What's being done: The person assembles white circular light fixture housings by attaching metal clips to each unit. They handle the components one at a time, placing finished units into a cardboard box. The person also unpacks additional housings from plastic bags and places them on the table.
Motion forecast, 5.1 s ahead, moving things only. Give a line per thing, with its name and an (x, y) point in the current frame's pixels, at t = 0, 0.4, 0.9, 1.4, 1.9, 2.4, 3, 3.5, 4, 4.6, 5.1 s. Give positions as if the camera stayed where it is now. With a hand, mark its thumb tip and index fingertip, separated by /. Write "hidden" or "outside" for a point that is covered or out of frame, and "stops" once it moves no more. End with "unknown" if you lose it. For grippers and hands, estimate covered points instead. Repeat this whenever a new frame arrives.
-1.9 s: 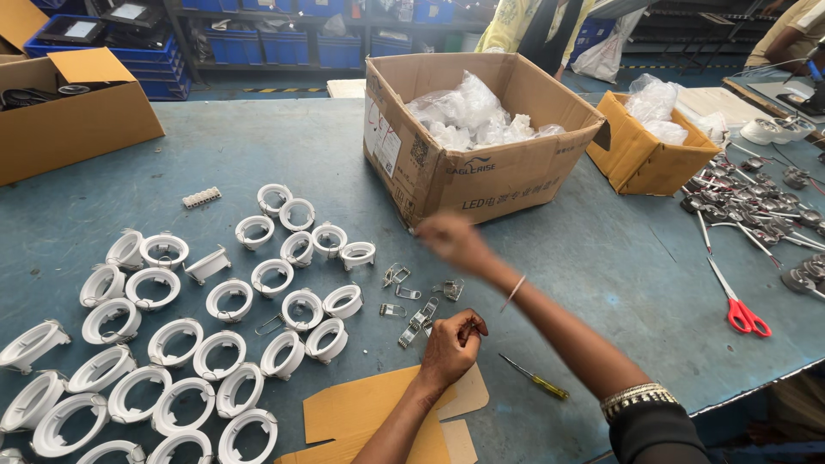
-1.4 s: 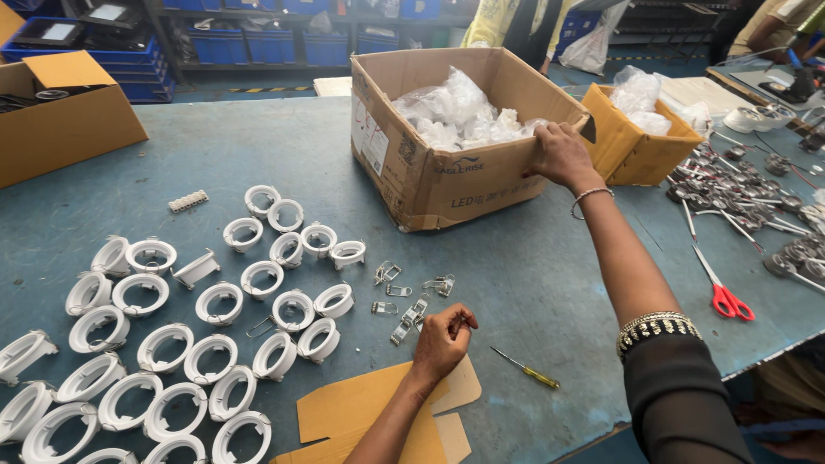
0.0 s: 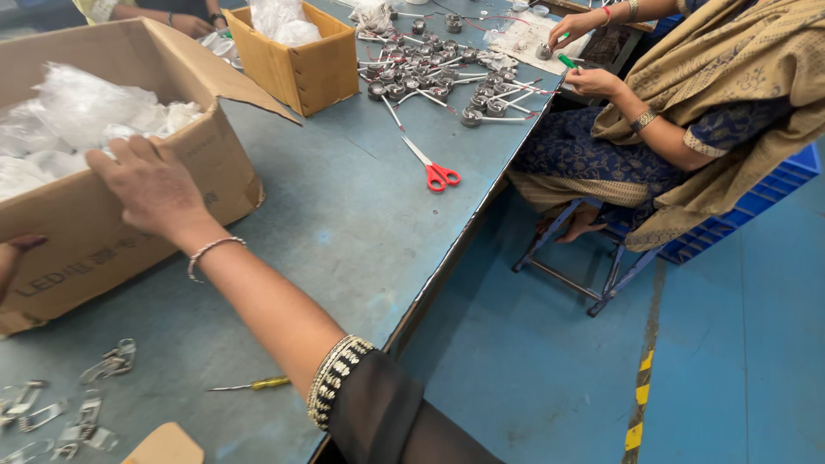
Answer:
large printed cardboard box: (110, 168) (61, 141) outside outside outside outside outside outside outside outside outside
bunch of bagged white housings: hidden hidden hidden hidden hidden hidden hidden (86, 148) (46, 82) (246, 212) (190, 273)
left hand: (77, 254)/(31, 228) (25, 221)/outside (9, 282)/outside (49, 300)/outside (74, 308)/(10, 270) (81, 306)/(16, 268) (81, 306)/(17, 271) (73, 308)/(14, 274) (72, 306)/(13, 266) (76, 302)/(16, 263) (77, 303)/(19, 263)
right hand: (131, 196)/(91, 154) (155, 189)/(118, 141) (90, 195)/(67, 172) (130, 223)/(126, 199) (123, 221)/(120, 143) (156, 205)/(165, 169) (148, 198)/(174, 172) (106, 170)/(122, 162) (68, 76)/(93, 100) (267, 204)/(254, 210) (203, 275)/(224, 239)

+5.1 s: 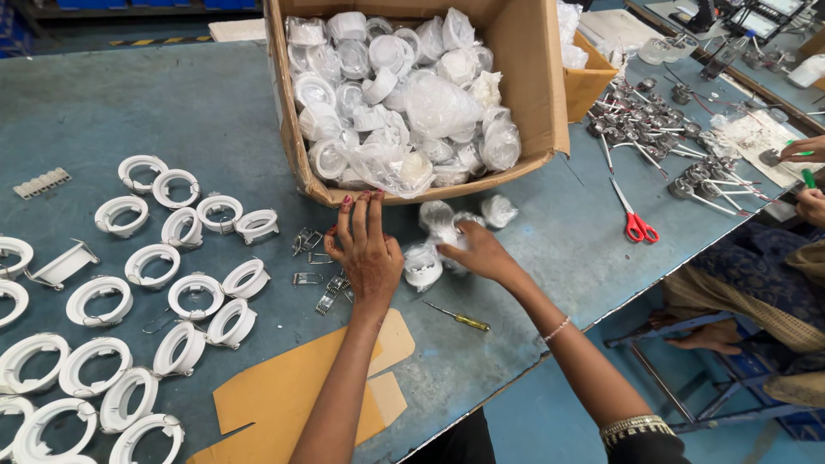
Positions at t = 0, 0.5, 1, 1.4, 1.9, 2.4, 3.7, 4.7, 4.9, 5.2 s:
large printed cardboard box: (412, 77) (414, 73) (415, 70) (412, 72) (414, 70) (412, 76) (404, 63) stops
empty clear plastic bag: (387, 170) (387, 170) (374, 167) (366, 76) (335, 88) hidden hidden hidden hidden hidden
crumpled wad of plastic bags: (438, 108) (438, 108) (438, 108) (436, 104) (433, 100) (398, 34) (344, 142) stops
bunch of bagged white housings: hidden hidden hidden hidden hidden (497, 144) (477, 142) (479, 138) (482, 129) (499, 183)
right hand: (442, 251)/(458, 226) (437, 254)/(439, 236) (395, 192)/(391, 168) (400, 84)/(396, 81) (432, 114)/(438, 55) (392, 64)/(440, 15) (468, 149)/(493, 110) (468, 145)/(487, 94) (479, 126)/(495, 94) (501, 194)/(502, 139)

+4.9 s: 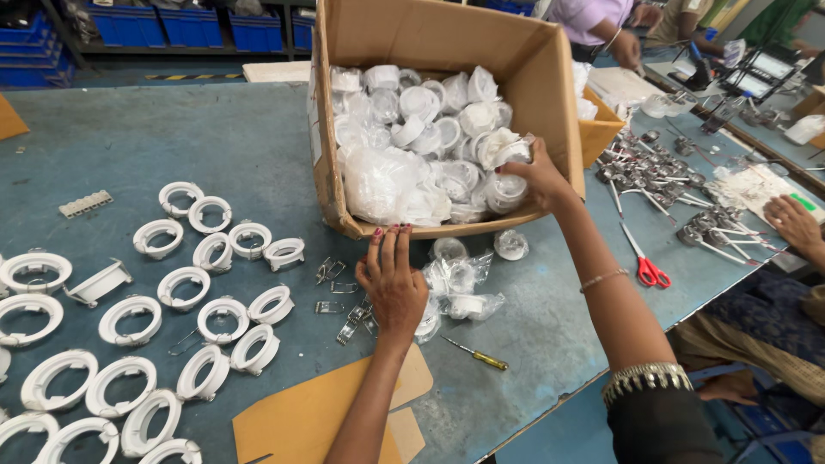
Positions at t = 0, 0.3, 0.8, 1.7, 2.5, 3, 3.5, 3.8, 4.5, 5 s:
bunch of bagged white housings: (508, 175) (529, 226) (511, 270) stops
bunch of bagged white housings: hidden hidden hidden (479, 180) (480, 176) (541, 157) (560, 263) (550, 263) stops
right hand: (502, 171)/(517, 143) (525, 236)/(527, 186) (501, 262)/(507, 240) (451, 200)/(463, 161) (472, 179)/(476, 148) (569, 143)/(555, 141) (539, 268)/(555, 236) (552, 214)/(557, 207) (486, 200)/(503, 145) (500, 190)/(503, 150)

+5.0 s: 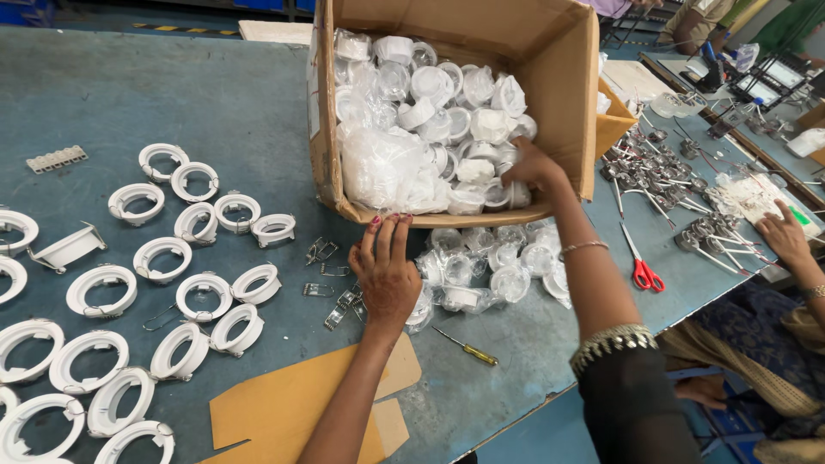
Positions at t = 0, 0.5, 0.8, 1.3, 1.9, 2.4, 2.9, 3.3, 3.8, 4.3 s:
bunch of bagged white housings: (516, 174) (551, 174) (577, 279) (489, 290) (479, 302) stops
bunch of bagged white housings: hidden hidden hidden hidden hidden (478, 190) (476, 195) (478, 196) (494, 198) (477, 189)
right hand: (504, 184)/(512, 142) (562, 193)/(550, 143) (585, 302)/(577, 245) (475, 277)/(511, 246) (448, 213)/(447, 166) (458, 208)/(446, 172) (451, 209)/(439, 173) (454, 208)/(447, 176) (469, 184)/(464, 156) (442, 180)/(453, 173)

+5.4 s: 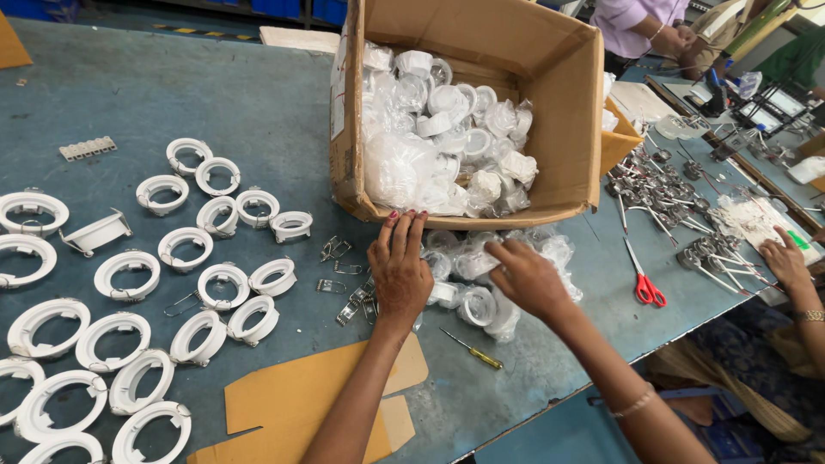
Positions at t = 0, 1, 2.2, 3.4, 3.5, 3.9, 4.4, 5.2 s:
large printed cardboard box: (467, 110) (474, 106) (474, 107) (452, 113) (452, 112) (436, 131) (430, 131) (431, 104)
bunch of bagged white housings: hidden (477, 107) (506, 91) (484, 279) (486, 276) (481, 270) stops
left hand: (413, 257)/(420, 213) (412, 253)/(421, 211) (411, 256)/(422, 215) (417, 261)/(429, 220) (420, 252)/(434, 210) (444, 193)/(442, 146) (428, 175)/(424, 130) (468, 166)/(467, 117)
right hand: (494, 271)/(489, 248) (469, 133)/(476, 79) (503, 102)/(512, 77) (488, 294)/(494, 257) (488, 294)/(496, 257) (487, 291)/(495, 255) stops

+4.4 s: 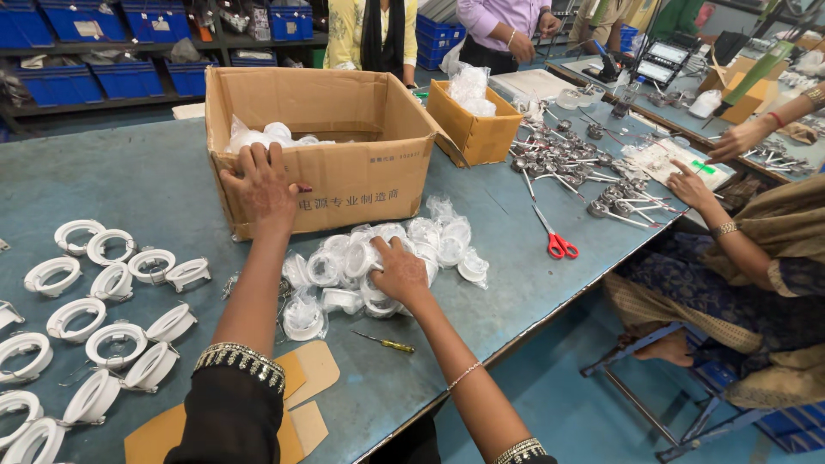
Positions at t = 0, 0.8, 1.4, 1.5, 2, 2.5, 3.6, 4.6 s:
large printed cardboard box: (322, 152) (313, 129) stops
white circular housing: hidden hidden hidden hidden (351, 276) (219, 442) (225, 386) (217, 392)
small clear plastic wrapper: hidden hidden hidden hidden (351, 276) (219, 442) (251, 392) (243, 402)
left hand: (299, 188)/(273, 150) (322, 170)/(308, 129) outside outside unknown
right hand: (375, 274)/(375, 241) (372, 270)/(374, 240) (356, 272)/(357, 237) (357, 273)/(358, 239) (338, 281)/(322, 271) (230, 442)/(237, 422) (287, 405)/(280, 407) (275, 399)/(273, 386)

